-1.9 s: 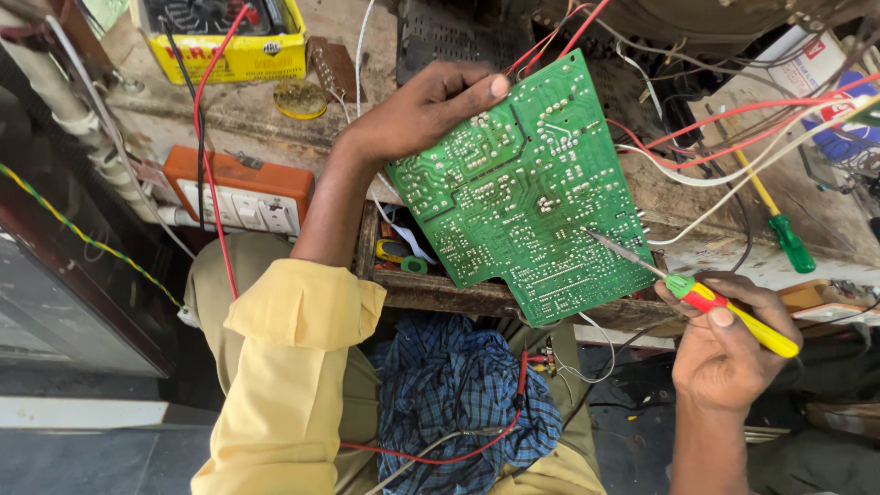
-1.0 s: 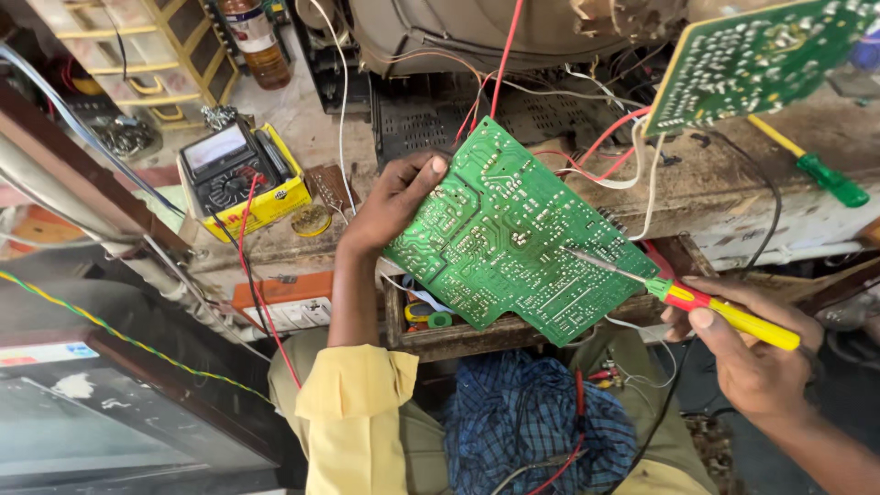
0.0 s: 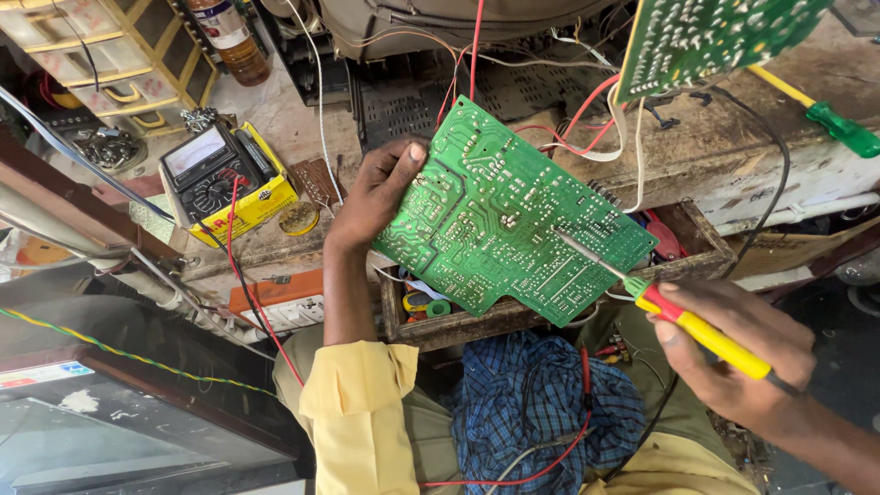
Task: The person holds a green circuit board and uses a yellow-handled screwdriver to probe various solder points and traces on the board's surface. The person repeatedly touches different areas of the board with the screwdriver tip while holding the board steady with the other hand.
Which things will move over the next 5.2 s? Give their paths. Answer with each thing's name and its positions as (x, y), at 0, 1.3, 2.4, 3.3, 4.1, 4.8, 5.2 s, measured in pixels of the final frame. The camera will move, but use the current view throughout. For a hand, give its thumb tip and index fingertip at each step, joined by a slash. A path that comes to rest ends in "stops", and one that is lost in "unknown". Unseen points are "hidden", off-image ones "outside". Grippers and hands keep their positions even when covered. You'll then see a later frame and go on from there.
large green circuit board: (505, 213) (503, 214) (501, 211) (492, 213) (482, 217) stops
yellow-handled screwdriver with red and green collar: (660, 304) (680, 277) (683, 253) stops
right hand: (667, 319)/(672, 282) (693, 293)/(689, 266) (719, 269)/(699, 250) (721, 277)/(706, 250) (722, 272)/(704, 246) stops

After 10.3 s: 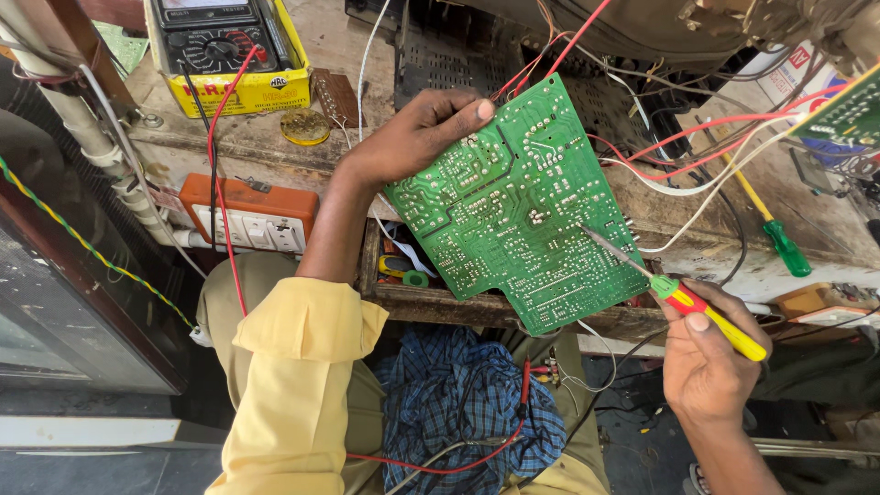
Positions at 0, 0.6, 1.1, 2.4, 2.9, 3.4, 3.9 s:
left hand: (487, 111)/(502, 130) (485, 112)/(503, 128) (486, 111)/(500, 134) (489, 111)/(493, 140) (488, 111)/(485, 144) (488, 111)/(501, 134) (488, 111)/(500, 135)

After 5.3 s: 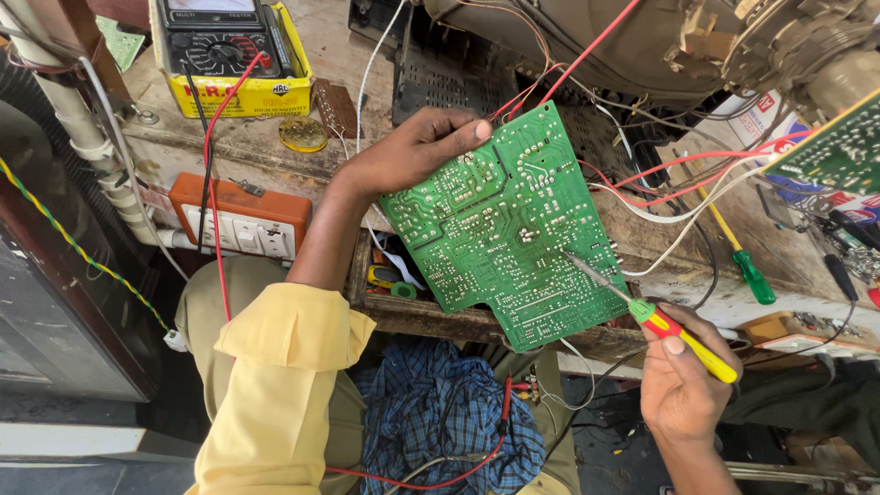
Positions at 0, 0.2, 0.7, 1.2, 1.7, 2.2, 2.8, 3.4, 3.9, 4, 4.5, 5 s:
yellow-handled screwdriver with red and green collar: (649, 316) (646, 315) (644, 314) (646, 311) (646, 310) (647, 310) (646, 312) (642, 312) (640, 310) (640, 310) (645, 319) (621, 305)
right hand: (675, 340)/(670, 312) (669, 339)/(667, 312) (669, 337)/(665, 311) (669, 334)/(665, 308) (666, 334)/(664, 308) (667, 334)/(664, 307) (667, 336)/(664, 310) (669, 337)/(661, 310) (668, 337)/(660, 310) (669, 337)/(661, 310) (659, 345)/(659, 312) (636, 329)/(643, 303)

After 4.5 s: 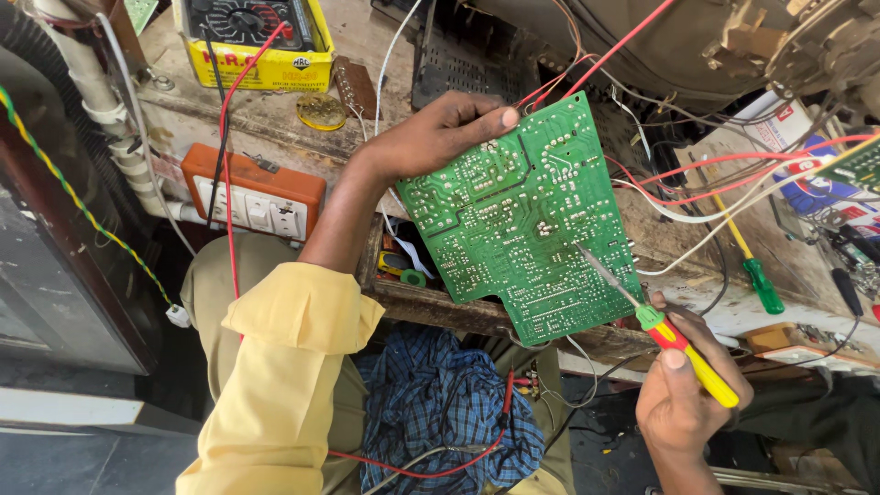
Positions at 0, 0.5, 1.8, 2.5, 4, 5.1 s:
yellow-handled screwdriver with red and green collar: (657, 326) (634, 311) (617, 311) (581, 319) (569, 321) (577, 333)
right hand: (670, 353)/(671, 320) (648, 336)/(656, 310) (632, 344)/(641, 321) (577, 348)/(602, 325) (560, 343)/(586, 321) (568, 358)/(596, 334)

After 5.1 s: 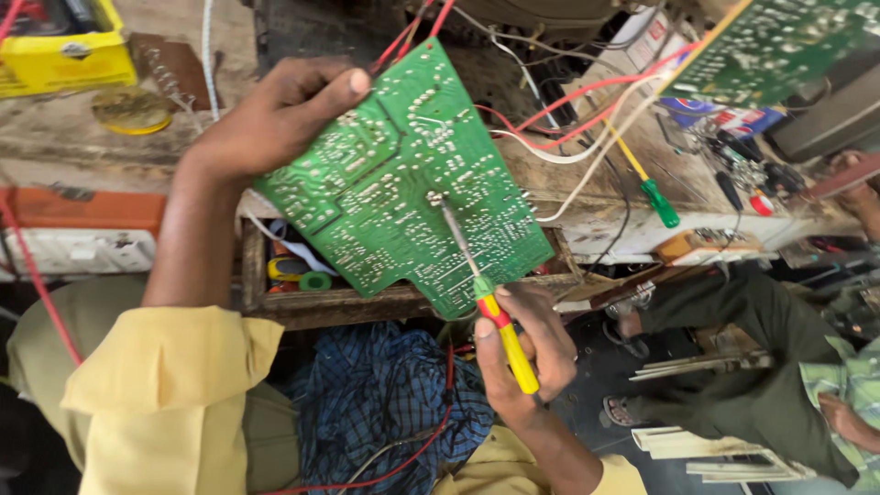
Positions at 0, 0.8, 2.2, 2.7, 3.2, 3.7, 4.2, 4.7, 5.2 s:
left hand: (362, 85)/(379, 107) (367, 95)/(381, 120) (371, 99)/(389, 121) stops

